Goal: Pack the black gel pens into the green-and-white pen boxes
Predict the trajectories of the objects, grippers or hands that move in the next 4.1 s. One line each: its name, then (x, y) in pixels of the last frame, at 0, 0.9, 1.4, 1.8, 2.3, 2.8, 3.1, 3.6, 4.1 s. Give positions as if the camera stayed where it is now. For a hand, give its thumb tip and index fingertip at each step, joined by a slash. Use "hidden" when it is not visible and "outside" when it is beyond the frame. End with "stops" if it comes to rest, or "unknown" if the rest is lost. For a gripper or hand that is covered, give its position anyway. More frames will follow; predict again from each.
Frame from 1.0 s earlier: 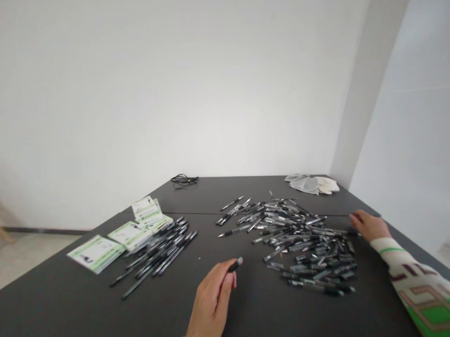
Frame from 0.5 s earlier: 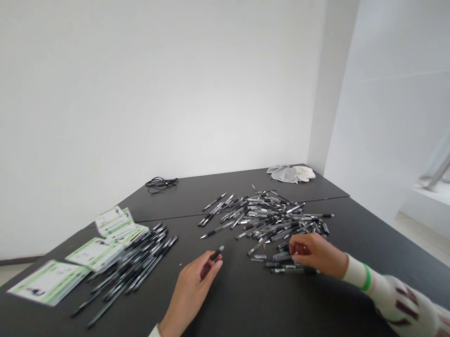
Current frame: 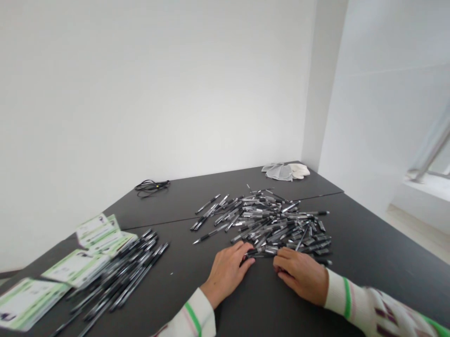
black gel pen: (246, 255) (229, 262) (235, 265) (251, 283) (252, 287) (263, 282) (265, 281) (266, 282) (242, 260)
left hand: (252, 261)/(254, 252) (229, 273)/(232, 264) (235, 273)/(240, 262) (266, 287)/(266, 279) (267, 287)/(267, 283) (259, 290)/(267, 292) (260, 290)/(268, 288) (263, 290)/(269, 289) (241, 267)/(246, 273)
right hand: (282, 273)/(279, 277) (281, 247)/(277, 245) (280, 245)/(279, 245) (271, 285)/(270, 282) (272, 288)/(272, 284) (280, 288)/(282, 278) (282, 286)/(284, 278) (280, 287)/(283, 279) (281, 263)/(280, 264)

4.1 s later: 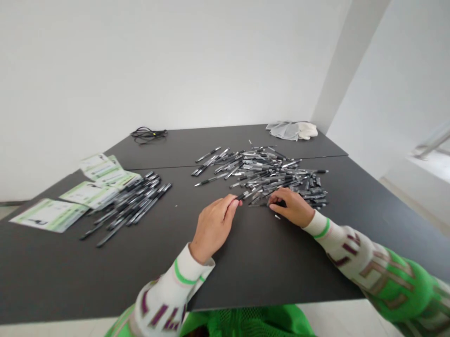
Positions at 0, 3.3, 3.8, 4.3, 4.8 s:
black gel pen: (238, 198) (132, 296) (110, 318) (122, 291) (189, 252)
left hand: (237, 202)/(240, 209) (137, 287)/(152, 274) (115, 305)/(134, 289) (128, 281)/(143, 270) (194, 261)/(203, 250)

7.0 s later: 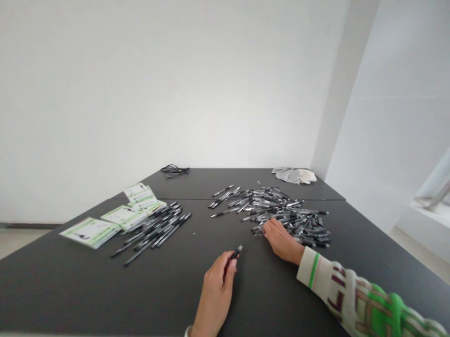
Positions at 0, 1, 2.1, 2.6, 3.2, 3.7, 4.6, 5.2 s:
black gel pen: (233, 256) (239, 263) (238, 260) (239, 258) (249, 260) (253, 265) stops
silver pen tip cone: hidden hidden (278, 240) (280, 238) (273, 240) (264, 259) hidden hidden
thin pen refill: (260, 233) (253, 254) (243, 248) (244, 246) (261, 252) hidden hidden hidden
left hand: (236, 261)/(237, 254) (238, 270)/(243, 261) (241, 267)/(245, 264) (241, 265)/(245, 260) (247, 272)/(249, 260) (250, 276)/(254, 264) stops
right hand: (267, 234)/(264, 238) (263, 249)/(264, 255) (277, 222)/(275, 226) (282, 242)/(279, 239) (272, 245)/(270, 245) (262, 263)/(260, 263) (257, 258)/(269, 271) (259, 260)/(266, 268)

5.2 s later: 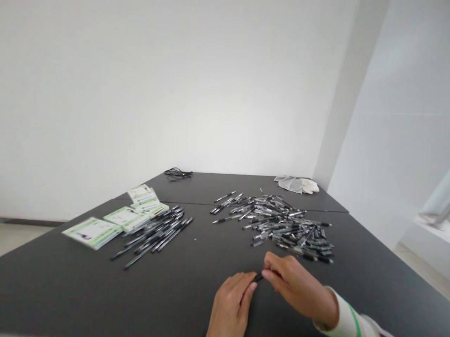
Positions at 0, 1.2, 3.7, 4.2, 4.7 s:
black gel pen: (257, 278) (238, 266) (124, 257) hidden hidden
left hand: (253, 285)/(257, 276) (235, 271)/(235, 274) (147, 262)/(144, 254) (146, 254)/(143, 241) (140, 263)/(133, 246)
right hand: (262, 270)/(269, 279) (261, 250)/(257, 250) unknown

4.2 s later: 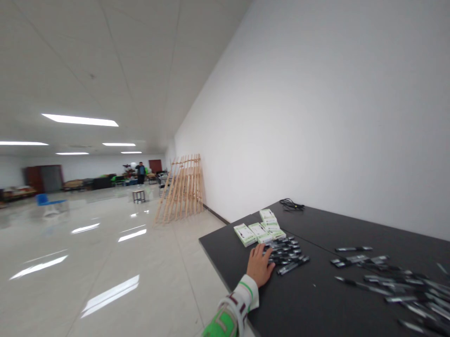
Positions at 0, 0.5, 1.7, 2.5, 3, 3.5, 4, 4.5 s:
black gel pen: hidden hidden (272, 258) (308, 266) (310, 260) (286, 255) hidden hidden
left hand: (272, 264)/(270, 251) (270, 268)/(266, 252) (270, 259)/(269, 250) (303, 279)/(300, 268) (305, 272)/(301, 263) (283, 261)/(283, 257) (354, 324)/(353, 307) outside

